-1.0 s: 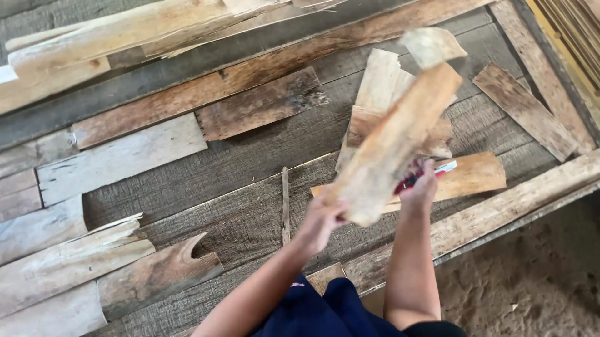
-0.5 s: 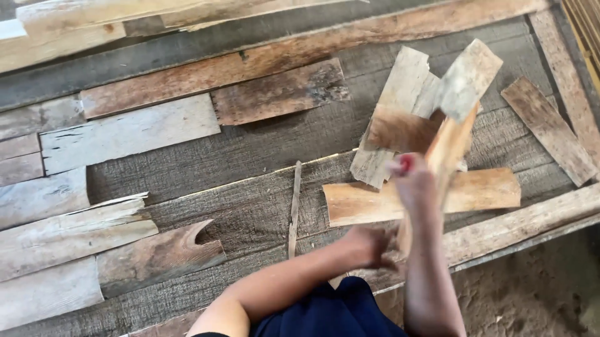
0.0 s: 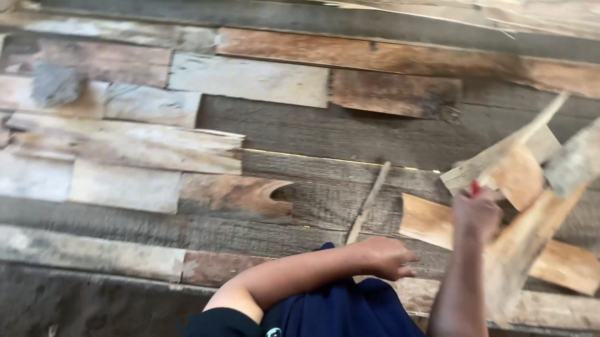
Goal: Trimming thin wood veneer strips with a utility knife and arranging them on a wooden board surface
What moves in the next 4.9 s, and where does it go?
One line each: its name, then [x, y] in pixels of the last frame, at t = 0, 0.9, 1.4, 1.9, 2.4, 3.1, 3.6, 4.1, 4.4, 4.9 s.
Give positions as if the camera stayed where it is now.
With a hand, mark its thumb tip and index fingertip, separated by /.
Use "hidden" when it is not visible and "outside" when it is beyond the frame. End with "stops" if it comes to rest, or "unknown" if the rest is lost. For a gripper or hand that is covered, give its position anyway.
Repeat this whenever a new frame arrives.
red utility knife: [475, 189] [330, 196] [350, 161] [326, 150] [347, 154] [345, 149] [318, 199] [495, 263] [507, 259] [478, 197]
long orange-grey veneer strip: [525, 242] [525, 242] [525, 242] [525, 242] [525, 242] [525, 242] [525, 242] [525, 242] [545, 249] [568, 270]
long pale rough veneer strip: [514, 145] [369, 154] [270, 120] stops
cream veneer strip: [483, 168] [483, 168] [483, 168] [483, 168] [483, 168] [483, 168] [483, 168] [483, 168] [483, 168] [522, 148]
left hand: [414, 274]/[413, 261] [273, 158]/[273, 141] [188, 121]/[184, 99] [196, 121]/[191, 104] [202, 123]/[197, 107] [203, 123]/[199, 108] [229, 142]/[228, 128] [367, 231]/[375, 215] [428, 230]/[420, 208] [458, 178]/[449, 153]
right hand: [467, 193]/[475, 195] [328, 172]/[331, 181] [351, 145]/[354, 148] [325, 134]/[329, 136] [335, 144]/[346, 141] [333, 143]/[346, 138] [314, 202]/[318, 199] [463, 261]/[491, 261] [495, 267]/[510, 259] [473, 202]/[477, 195]

